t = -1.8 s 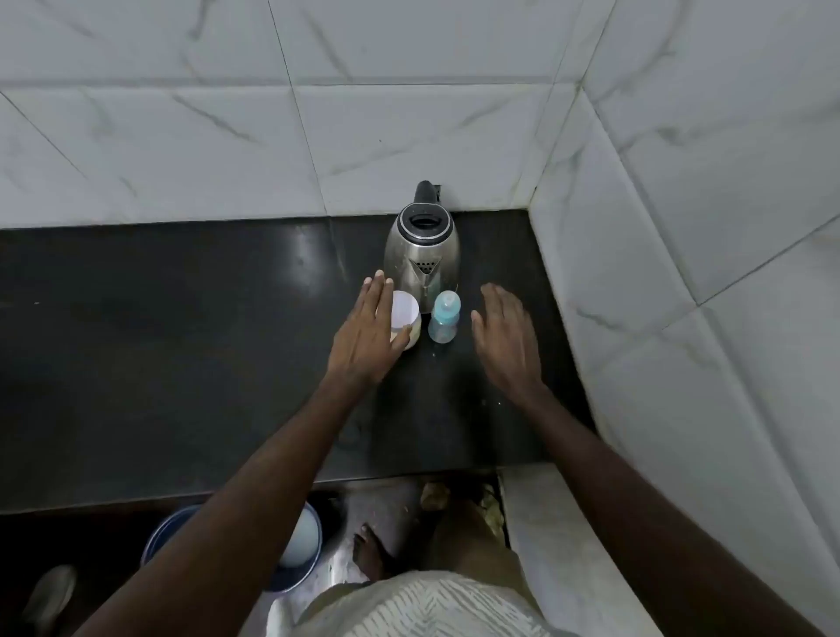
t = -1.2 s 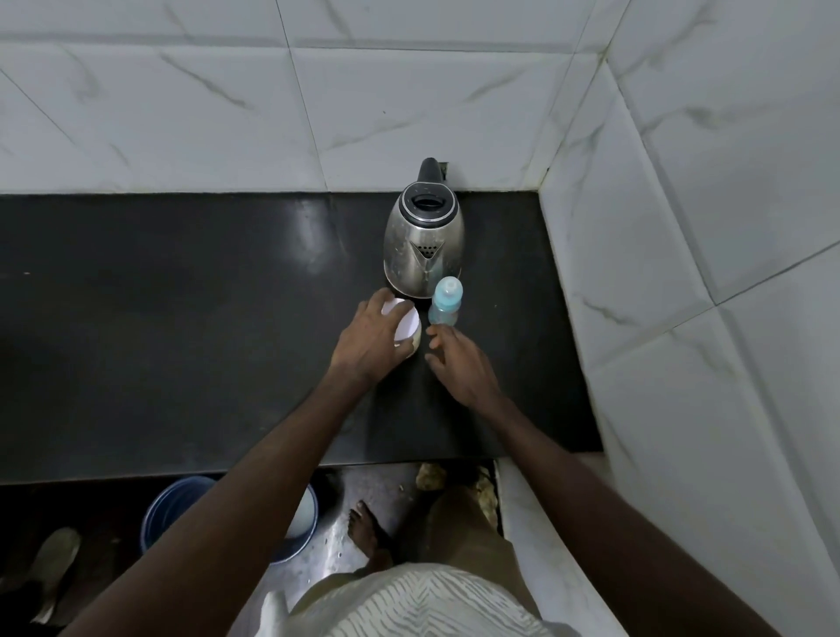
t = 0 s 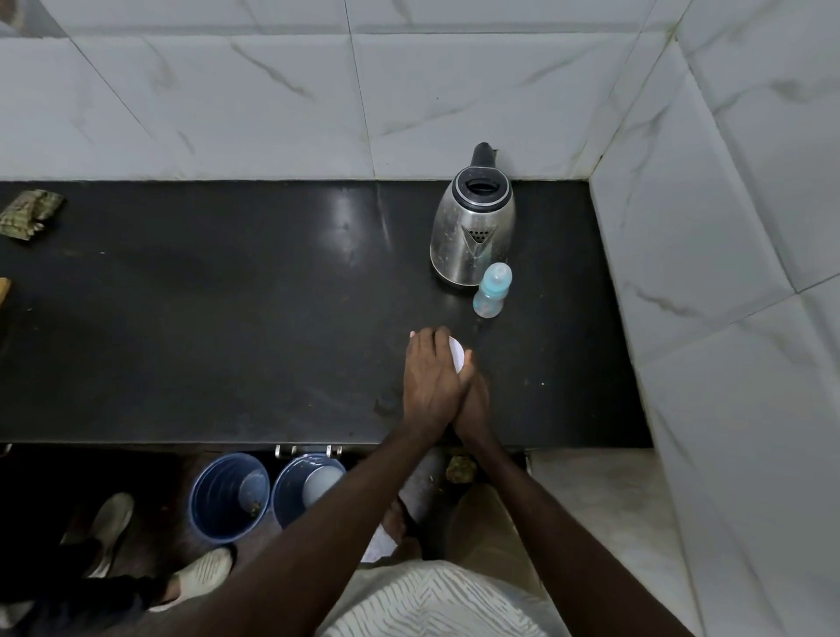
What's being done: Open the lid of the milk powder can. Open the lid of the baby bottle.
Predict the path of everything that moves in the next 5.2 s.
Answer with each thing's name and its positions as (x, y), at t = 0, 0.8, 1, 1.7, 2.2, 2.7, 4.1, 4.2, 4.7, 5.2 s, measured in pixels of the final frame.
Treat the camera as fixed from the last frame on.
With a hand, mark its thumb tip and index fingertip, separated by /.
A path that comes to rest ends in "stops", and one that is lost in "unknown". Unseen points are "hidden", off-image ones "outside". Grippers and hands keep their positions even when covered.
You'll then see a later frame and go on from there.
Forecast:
round lavender lid: (453, 355) (450, 359) (454, 361) (381, 331) (407, 337) (396, 359) stops
clear baby bottle: (490, 301) (490, 301) (490, 301) (490, 301) (490, 301) (490, 301) (501, 352) (503, 359) (509, 366) (509, 369)
clear bottle cap: (499, 273) (499, 273) (499, 273) (499, 273) (499, 273) (499, 273) (516, 330) (517, 340) (520, 341) (514, 350)
teal nipple ring: (495, 286) (495, 286) (495, 286) (495, 286) (495, 286) (495, 286) (509, 343) (510, 352) (516, 353) (512, 360)
left hand: (465, 352)/(446, 340) (466, 384)/(462, 335) (457, 381)/(458, 342) (409, 341)/(366, 329) (409, 376)/(411, 339) (391, 388)/(381, 377) (500, 412)/(493, 383) (507, 406)/(497, 371) (519, 356)/(515, 348) (527, 363)/(515, 348)
right hand: (450, 371)/(453, 366) (428, 378)/(457, 353) (420, 383)/(459, 349) (420, 403)/(459, 352) (441, 417)/(472, 358) (482, 403)/(492, 349) (494, 363)/(513, 344) (496, 371)/(514, 352) (504, 346)/(526, 337) (512, 363)/(508, 336)

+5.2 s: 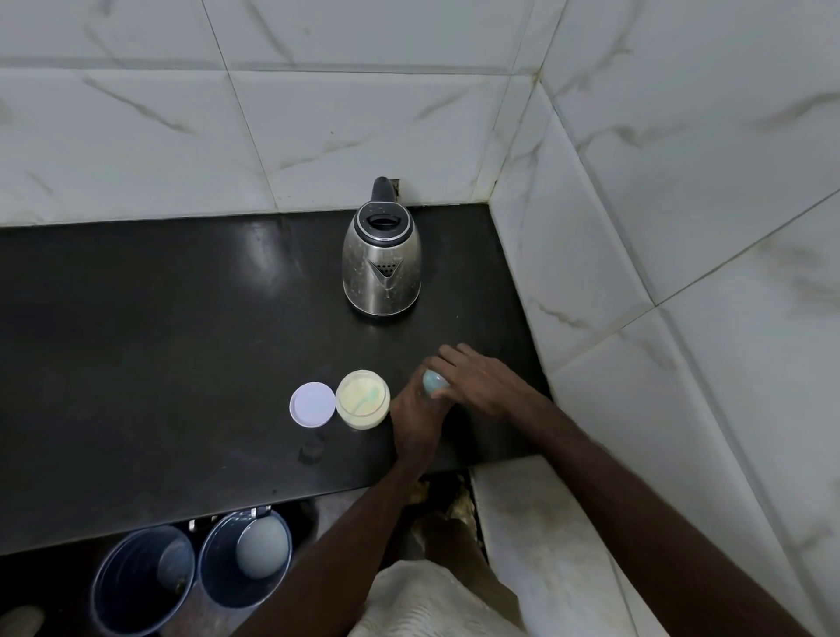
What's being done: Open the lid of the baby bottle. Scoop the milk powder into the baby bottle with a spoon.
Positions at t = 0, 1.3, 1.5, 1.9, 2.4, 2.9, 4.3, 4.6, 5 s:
clear bottle cap: (433, 380) (460, 381) hidden hidden hidden (460, 391) stops
teal nipple ring: (433, 389) (438, 378) (434, 377) (431, 376) (434, 383) (439, 384) (484, 393) stops
left hand: (448, 389)/(435, 376) (448, 385)/(440, 379) (438, 389)/(435, 380) (444, 393)/(434, 384) (451, 392)/(437, 380) (454, 389)/(440, 380) (381, 440)/(343, 368) (370, 434)/(350, 380) (373, 428)/(357, 383)
right hand: (433, 392)/(427, 365) (444, 389)/(457, 350) (419, 378)/(444, 370) (421, 383)/(439, 369) (450, 387)/(426, 381) (451, 386)/(428, 372) (368, 394)/(365, 398) (363, 414)/(368, 430) (379, 407)/(376, 402)

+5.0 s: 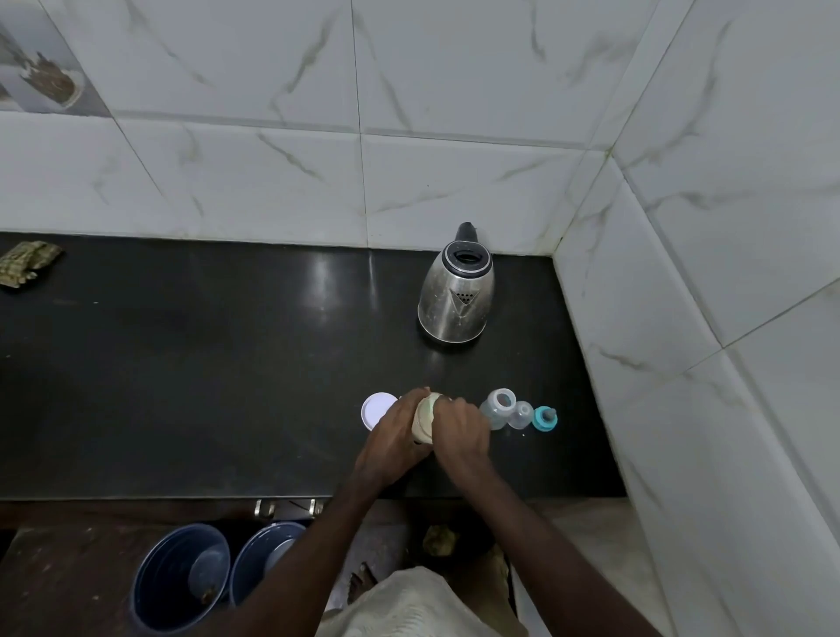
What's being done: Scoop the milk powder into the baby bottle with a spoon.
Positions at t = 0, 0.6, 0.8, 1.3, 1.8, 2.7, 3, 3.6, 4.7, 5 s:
milk powder jar: (424, 419) (437, 416) (438, 412) (438, 411) (437, 415) (444, 414) (439, 412) (427, 398) stops
small pale green spoon: hidden (442, 409) (450, 411) (452, 415) (441, 411) (451, 422) (452, 420) (521, 399) (520, 390) (481, 386)
left hand: (437, 437)/(425, 395) (439, 436)/(428, 386) (442, 427)/(431, 389) (440, 429)/(435, 397) (436, 439)/(429, 392) (437, 437)/(431, 386) (437, 435)/(425, 386) (472, 421)/(457, 372) (516, 401)/(485, 366) (422, 388)/(421, 339)
right hand: (445, 417)/(443, 413) (457, 422)/(452, 432) (466, 420)/(464, 436) (468, 428)/(460, 432) (456, 448)/(458, 444) (469, 430)/(470, 447) (472, 430)/(466, 431) (535, 412)/(532, 407) (536, 403)/(534, 396) (490, 402)/(493, 404)

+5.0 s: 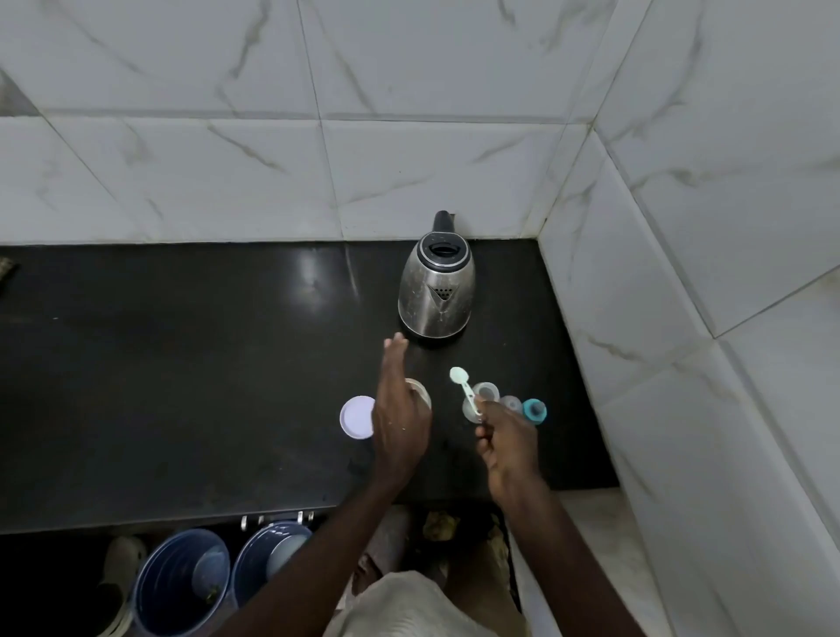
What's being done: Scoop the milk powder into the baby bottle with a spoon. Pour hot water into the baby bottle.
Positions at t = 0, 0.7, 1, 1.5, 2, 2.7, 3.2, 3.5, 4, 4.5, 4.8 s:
small pale green spoon: (465, 385) (410, 409) (410, 409) (410, 409) hidden hidden hidden hidden hidden hidden hidden
steel electric kettle: (437, 284) (437, 284) (437, 284) (442, 284) (455, 294) (469, 309) (474, 314) stops
left hand: (401, 394)/(397, 343) (354, 376)/(349, 358) (403, 294)/(391, 285) (432, 240)/(435, 256) (460, 265)/(445, 267) (486, 312)/(452, 293) (488, 339)/(455, 313) (482, 350)/(449, 321) (493, 360)/(456, 322) stops
right hand: (474, 404)/(477, 407) (437, 376)/(435, 396) (477, 292)/(471, 310) (438, 221)/(434, 242) (451, 242)/(450, 250) (479, 277)/(476, 274) (488, 297)/(486, 285) (483, 304)/(481, 287) (492, 314)/(494, 288) (491, 318)/(498, 289) (489, 320)/(493, 290)

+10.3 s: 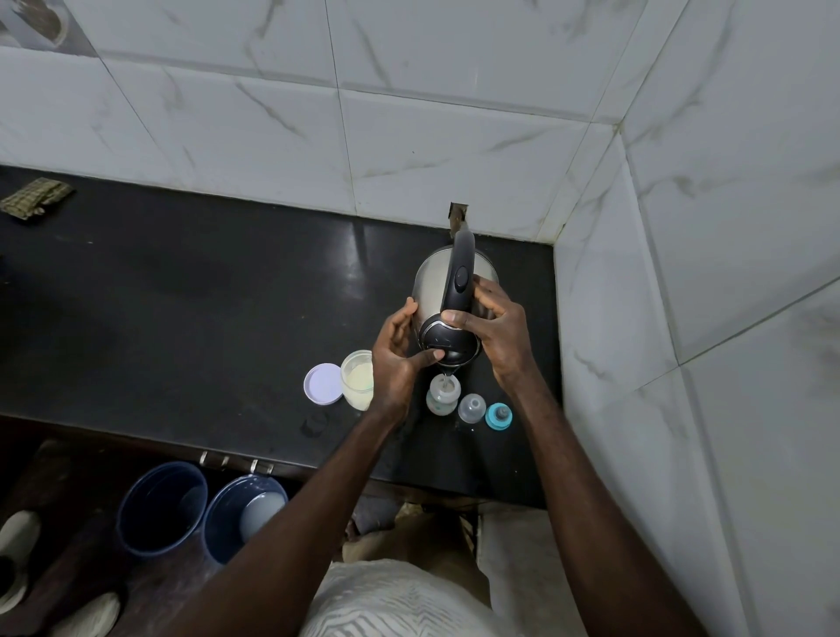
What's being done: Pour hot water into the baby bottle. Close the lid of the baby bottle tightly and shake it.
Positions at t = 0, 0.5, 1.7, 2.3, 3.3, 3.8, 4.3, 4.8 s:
teal nipple ring: (499, 416) (499, 416) (499, 416) (499, 416) (495, 415) (495, 379) (441, 390) (439, 389)
steel electric kettle: (453, 303) (449, 304) (443, 276) (434, 266) (428, 263) stops
left hand: (442, 361)/(414, 311) (441, 356)/(411, 309) (433, 253)/(431, 245) (429, 233)/(431, 234) (438, 420)/(425, 365) (456, 403)/(444, 385) stops
right hand: (445, 314)/(456, 282) (442, 307)/(452, 277) (460, 247)/(461, 239) (452, 236)/(441, 235) (502, 441)/(496, 402) (493, 395)/(497, 366) (448, 400)/(435, 376) (425, 389)/(453, 372)

